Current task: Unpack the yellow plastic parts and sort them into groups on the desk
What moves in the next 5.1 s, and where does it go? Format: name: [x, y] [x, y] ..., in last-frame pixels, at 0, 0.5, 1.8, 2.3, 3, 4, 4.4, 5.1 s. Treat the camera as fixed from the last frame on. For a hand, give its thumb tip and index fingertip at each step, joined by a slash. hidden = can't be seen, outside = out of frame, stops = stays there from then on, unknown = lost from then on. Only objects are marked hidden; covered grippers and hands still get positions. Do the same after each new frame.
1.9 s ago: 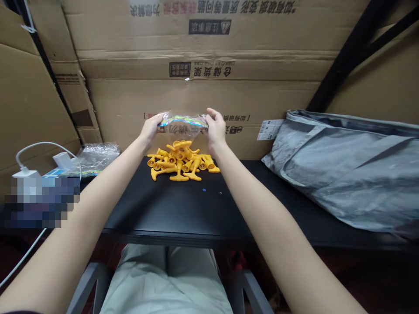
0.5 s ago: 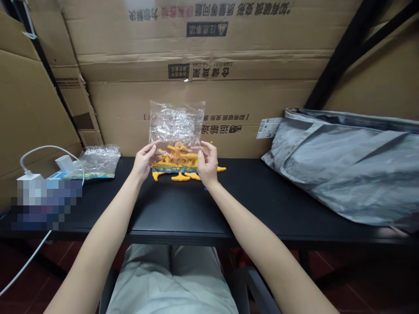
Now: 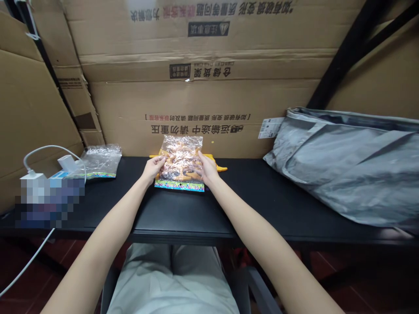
clear plastic bag: [181, 162] [183, 164] [175, 178] [183, 163] [192, 151] [190, 151] [192, 154] [168, 148]
left hand: [169, 157]/[168, 158] [171, 160]/[170, 156] [155, 153]/[157, 155] [158, 150]/[165, 159] [190, 178]/[186, 181] [169, 174]/[179, 153] [174, 179]/[193, 166] [162, 167]/[173, 158]
right hand: [196, 150]/[197, 155] [195, 152]/[197, 155] [187, 159]/[190, 165] [205, 149]/[202, 151] [212, 156]/[210, 155] [210, 156]/[209, 156] [212, 155]/[210, 154] [205, 153]/[203, 152]

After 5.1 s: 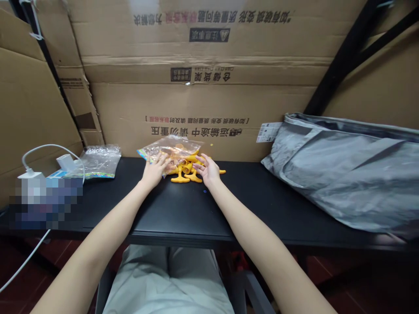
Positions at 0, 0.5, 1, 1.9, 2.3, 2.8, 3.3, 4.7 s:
clear plastic bag: [168, 150] [104, 156] [101, 158] stops
left hand: [161, 168]/[172, 159] [116, 171]/[116, 167] [119, 172]/[114, 167] [165, 171]/[172, 165] [152, 156]/[151, 154] [175, 171]/[182, 171] [177, 170]/[176, 164] [170, 168]/[172, 160]
right hand: [204, 156]/[202, 155] [192, 160]/[190, 159] [187, 164]/[186, 164] [182, 168]/[183, 170] [183, 167]/[182, 165] [186, 168]/[180, 164] stops

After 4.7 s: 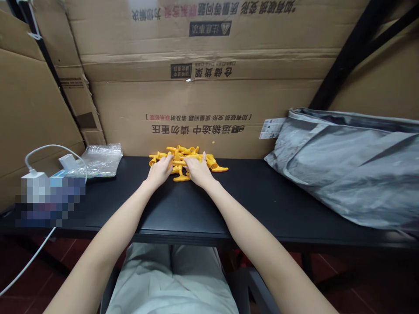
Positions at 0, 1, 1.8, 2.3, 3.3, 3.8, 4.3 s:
yellow T-handle corkscrew: hidden [158, 158] [133, 164] [131, 164] [130, 165] [136, 160] [131, 159]
left hand: [171, 166]/[173, 159] [164, 161]/[164, 155] [138, 165]/[131, 162] [138, 165]/[132, 164] [140, 168]/[140, 165] [141, 167]/[136, 165] [132, 166]/[131, 163]

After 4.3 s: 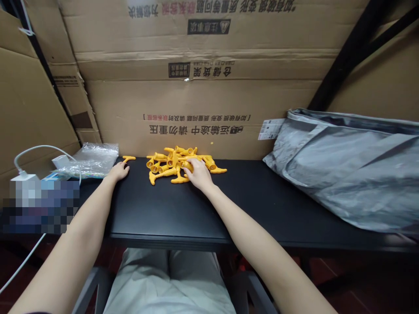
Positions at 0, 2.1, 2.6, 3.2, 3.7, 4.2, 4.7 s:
yellow plastic cap: hidden hidden hidden [212, 151] [187, 149] [187, 162] [182, 163]
left hand: [128, 166]/[128, 164] [147, 162]/[146, 158] [149, 163]/[150, 159] [150, 160]/[153, 156] [170, 166]/[171, 156] [169, 167]/[171, 159] [160, 165]/[162, 157]
right hand: [185, 168]/[184, 163] [220, 157]/[223, 155] [215, 159]/[218, 160] [213, 158]/[214, 156] [183, 157]/[186, 154] [175, 166]/[177, 161] [180, 164]/[183, 162]

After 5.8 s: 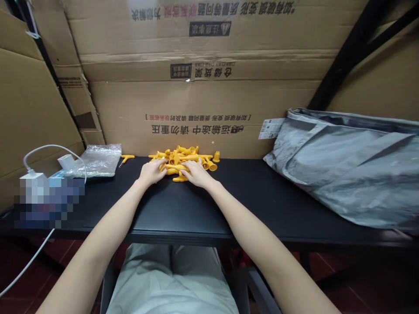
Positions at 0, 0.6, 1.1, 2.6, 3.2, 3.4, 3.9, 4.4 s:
left hand: [164, 169]/[167, 161] [165, 170]/[167, 163] [164, 168]/[166, 162] [147, 163]/[146, 152] [141, 162]/[140, 155] unknown
right hand: [181, 171]/[179, 168] [182, 170]/[180, 167] [187, 169]/[183, 165] [221, 168]/[219, 165] [220, 166]/[217, 164] [222, 166]/[220, 163] [219, 164]/[219, 160] [220, 164]/[219, 162]

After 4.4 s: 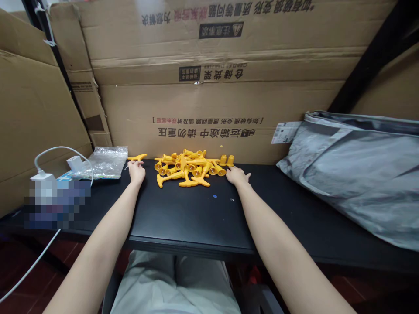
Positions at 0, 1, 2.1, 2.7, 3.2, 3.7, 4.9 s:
left hand: [140, 165]/[144, 163] [137, 168]/[139, 164] [163, 160]/[168, 151] [177, 166]/[178, 151] [174, 169]/[177, 160] [174, 169]/[176, 161] [173, 168]/[173, 160]
right hand: [228, 169]/[227, 166] [228, 169]/[223, 166] [221, 165]/[220, 157] [195, 165]/[190, 155] [193, 171]/[188, 166] [191, 171]/[188, 167] [197, 168]/[192, 162]

